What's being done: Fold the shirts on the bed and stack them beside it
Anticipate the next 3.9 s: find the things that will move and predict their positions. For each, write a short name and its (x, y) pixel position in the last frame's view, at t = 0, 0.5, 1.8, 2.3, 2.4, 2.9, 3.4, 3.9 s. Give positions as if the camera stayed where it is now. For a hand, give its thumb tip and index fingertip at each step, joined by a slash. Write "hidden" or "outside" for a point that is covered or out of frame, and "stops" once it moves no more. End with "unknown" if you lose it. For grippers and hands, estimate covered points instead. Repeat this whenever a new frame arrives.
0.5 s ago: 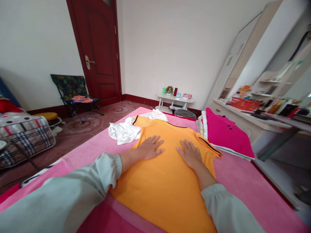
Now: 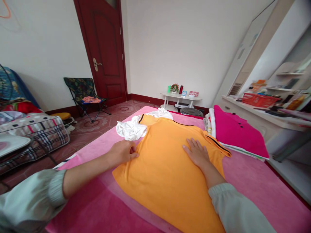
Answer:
orange T-shirt with dark trim: (169, 163) (168, 163) (167, 159) (176, 163) (174, 163) (176, 163) (182, 165) (180, 168)
left hand: (137, 154)/(134, 152) (125, 159)/(121, 161) (145, 122)/(143, 118) (184, 128)/(184, 119) (187, 138)/(187, 126) (142, 172)/(138, 166) (160, 180)/(157, 177) (189, 160)/(186, 165)
right hand: (185, 146)/(187, 140) (185, 146)/(188, 140) (185, 146)/(187, 140) (187, 146)/(190, 140) (189, 146)/(191, 139) (186, 145)/(185, 138) (184, 133)/(185, 132) (184, 137)/(185, 133)

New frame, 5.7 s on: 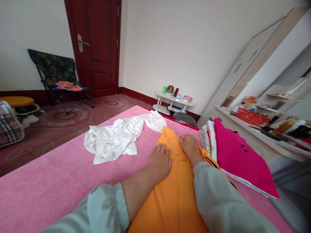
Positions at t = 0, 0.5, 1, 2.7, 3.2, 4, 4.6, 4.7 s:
orange T-shirt with dark trim: (176, 178) (175, 174) (176, 177) outside (180, 191) (177, 204) (174, 220) (174, 224)
left hand: (172, 159)/(170, 150) (172, 159)/(170, 149) (172, 158)/(167, 147) outside (186, 181)/(182, 163) (175, 159)/(173, 146) (177, 164)/(178, 155) (178, 164)/(178, 155)
right hand: (182, 139)/(183, 140) (168, 129)/(166, 126) (165, 133)/(162, 127) outside (222, 179)/(222, 173) unknown

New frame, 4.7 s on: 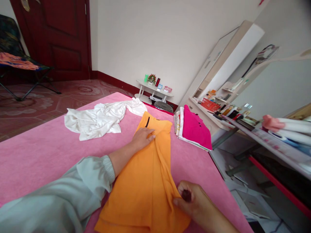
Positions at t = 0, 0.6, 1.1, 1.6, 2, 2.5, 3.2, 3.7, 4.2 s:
orange T-shirt with dark trim: (150, 167) (146, 162) (148, 157) (149, 157) (147, 161) (148, 161) (148, 162) (148, 170) (153, 169)
left hand: (154, 136)/(155, 131) (153, 132)/(153, 127) (156, 127)/(157, 126) (151, 124)/(150, 122) (148, 130)/(149, 127) (146, 129)/(149, 123) (146, 130)/(149, 126) (143, 149)/(152, 141) (133, 217)/(138, 215)
right hand: (174, 198)/(184, 199) (137, 222)/(138, 211) (141, 211)/(128, 204) (132, 214)/(130, 208) (167, 188)/(159, 187) (172, 181)/(167, 187) (167, 159)/(169, 163) (166, 171)/(170, 179) (157, 232)/(151, 226)

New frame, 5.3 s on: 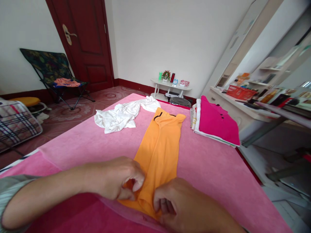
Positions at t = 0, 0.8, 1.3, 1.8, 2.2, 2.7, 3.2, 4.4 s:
orange T-shirt with dark trim: (158, 155) (162, 143) (166, 147) (164, 146) (164, 146) (164, 145) (163, 145) (164, 147)
left hand: (133, 194)/(135, 194) (177, 133)/(175, 126) (176, 130)/(176, 126) (164, 116)/(161, 112) (161, 113)/(159, 111) (163, 109)/(162, 104) (168, 118)/(163, 118) (170, 123)/(172, 118)
right hand: (169, 217)/(162, 218) (166, 160)/(166, 159) (179, 118)/(182, 115) (180, 119)/(183, 115) (182, 119)/(185, 117) (177, 119)/(175, 115) (176, 117)/(176, 118) (171, 122)/(172, 117)

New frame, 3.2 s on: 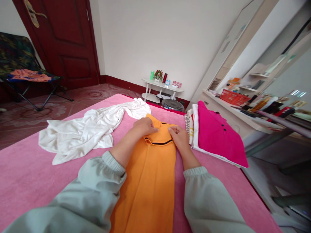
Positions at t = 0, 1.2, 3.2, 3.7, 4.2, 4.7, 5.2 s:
orange T-shirt with dark trim: (152, 170) (154, 172) (144, 209) (155, 150) (159, 153) (157, 151) (157, 153)
left hand: (159, 131)/(152, 130) (161, 136)/(164, 129) outside (145, 138)/(145, 129) (156, 152)/(159, 144) (154, 163)/(155, 148) (152, 191)/(154, 174)
right hand: (170, 128)/(170, 129) (164, 134)/(165, 127) unknown

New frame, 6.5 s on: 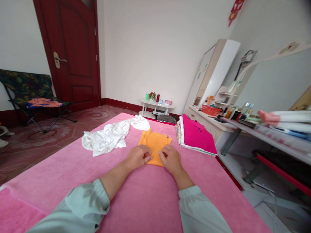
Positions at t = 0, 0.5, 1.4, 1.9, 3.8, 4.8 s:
orange T-shirt with dark trim: (155, 146) (155, 143) (154, 148) (156, 150) (153, 151) (161, 158)
left hand: (152, 158)/(149, 158) (151, 152)/(150, 154) (151, 138)/(149, 132) (157, 144)/(157, 140) (144, 148)/(143, 151) (146, 152)/(139, 156)
right hand: (162, 152)/(163, 157) (155, 153)/(154, 146) (154, 153)/(157, 145) (158, 147)/(160, 142) (148, 137)/(148, 136) (177, 157)/(178, 154)

